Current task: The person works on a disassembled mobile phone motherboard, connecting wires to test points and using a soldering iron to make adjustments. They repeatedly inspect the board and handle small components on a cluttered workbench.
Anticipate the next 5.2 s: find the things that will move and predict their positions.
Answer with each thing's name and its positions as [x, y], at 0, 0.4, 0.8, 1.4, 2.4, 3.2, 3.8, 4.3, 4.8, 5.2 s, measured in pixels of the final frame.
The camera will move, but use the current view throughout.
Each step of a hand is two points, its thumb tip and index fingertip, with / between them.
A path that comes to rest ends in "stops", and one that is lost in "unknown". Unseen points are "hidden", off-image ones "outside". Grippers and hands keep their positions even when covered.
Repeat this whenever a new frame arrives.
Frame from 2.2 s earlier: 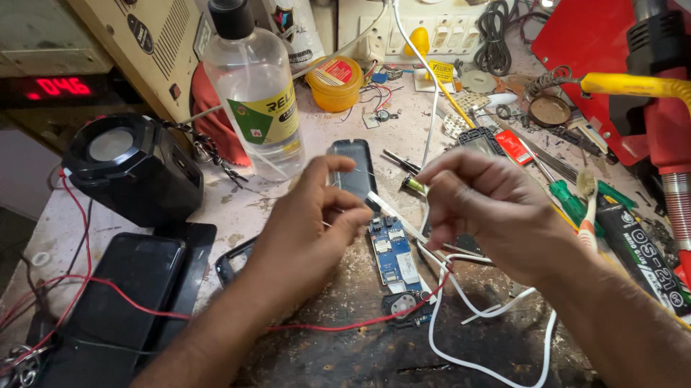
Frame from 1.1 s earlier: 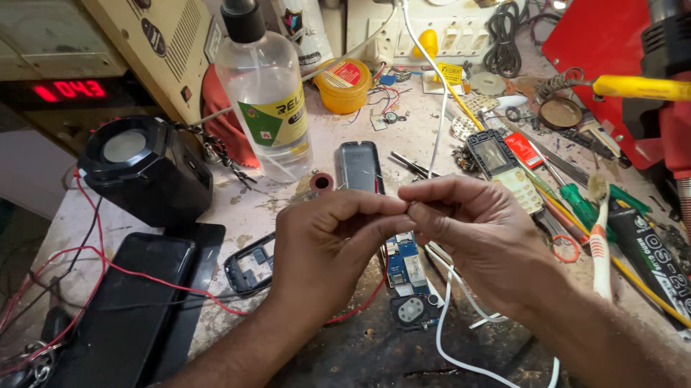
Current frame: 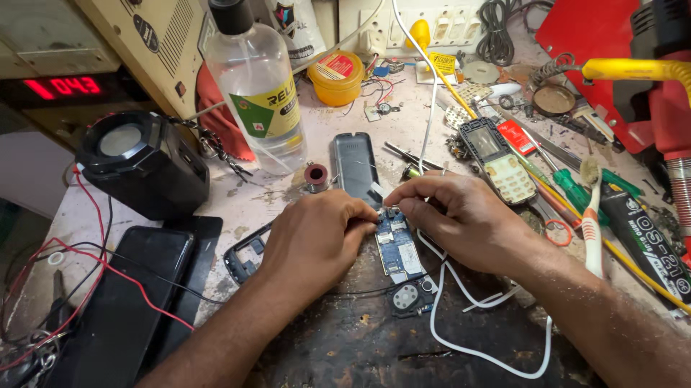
right hand: [405, 210]/[391, 211] [405, 210]/[393, 211] [403, 210]/[391, 212] [402, 212]/[391, 209] [402, 228]/[386, 208] [400, 226]/[400, 204] [409, 221]/[403, 201] [413, 221]/[406, 200] [409, 227]/[402, 209] [404, 227]/[403, 208]

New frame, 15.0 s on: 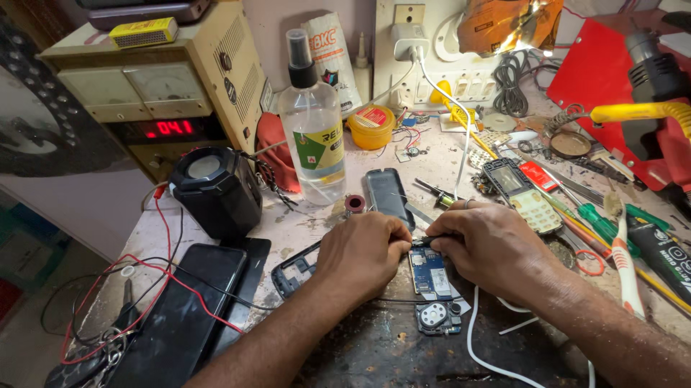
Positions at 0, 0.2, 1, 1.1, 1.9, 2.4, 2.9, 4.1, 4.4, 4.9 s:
phone motherboard with screen: [431, 283] [430, 284] [430, 285] [431, 285] [431, 285] [436, 277] [436, 240] [451, 202] [441, 194] [452, 184]
left hand: [408, 246]/[406, 243] [408, 247]/[406, 244] [409, 249]/[407, 244] [409, 248]/[407, 243] [403, 248]/[406, 231] [388, 237]/[400, 218] [438, 280]/[428, 263] [390, 206]/[390, 174] [415, 211]/[415, 214] [417, 227]/[431, 219]
right hand: [430, 244]/[432, 232] [430, 244]/[429, 232] [434, 244]/[427, 231] [432, 249]/[429, 230] [417, 280]/[409, 218] [431, 264]/[413, 210] [444, 234]/[435, 192] [466, 201]/[456, 151] [463, 210]/[455, 142] [475, 199]/[467, 131]

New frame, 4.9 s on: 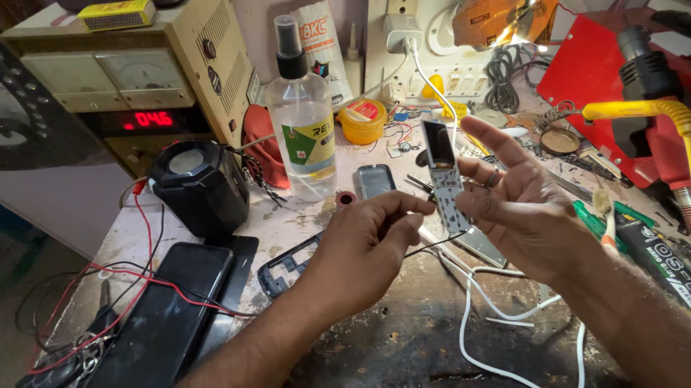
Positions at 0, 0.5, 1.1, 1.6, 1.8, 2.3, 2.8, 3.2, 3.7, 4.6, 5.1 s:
phone motherboard with screen: [446, 180] [462, 174] [460, 172] [458, 173] [457, 174] [459, 172] [444, 173] [442, 173] [442, 178] [443, 179] [448, 181]
left hand: [410, 225]/[424, 217] [449, 231]/[446, 208] [456, 234]/[446, 216] [454, 238]/[442, 221] [453, 238]/[443, 222] [460, 250]/[448, 220] [447, 236]/[429, 226] [436, 235]/[426, 223] [435, 237]/[424, 223] [434, 239]/[425, 229] [440, 248]/[428, 236]
right hand: [470, 197]/[462, 126] [481, 195]/[476, 111] [482, 196]/[478, 110] [479, 195]/[476, 112] [477, 196]/[474, 114] [476, 196]/[483, 115] [467, 200]/[460, 142] [476, 194]/[461, 142] [475, 196]/[463, 144] [474, 197]/[463, 147] [478, 197]/[464, 150]

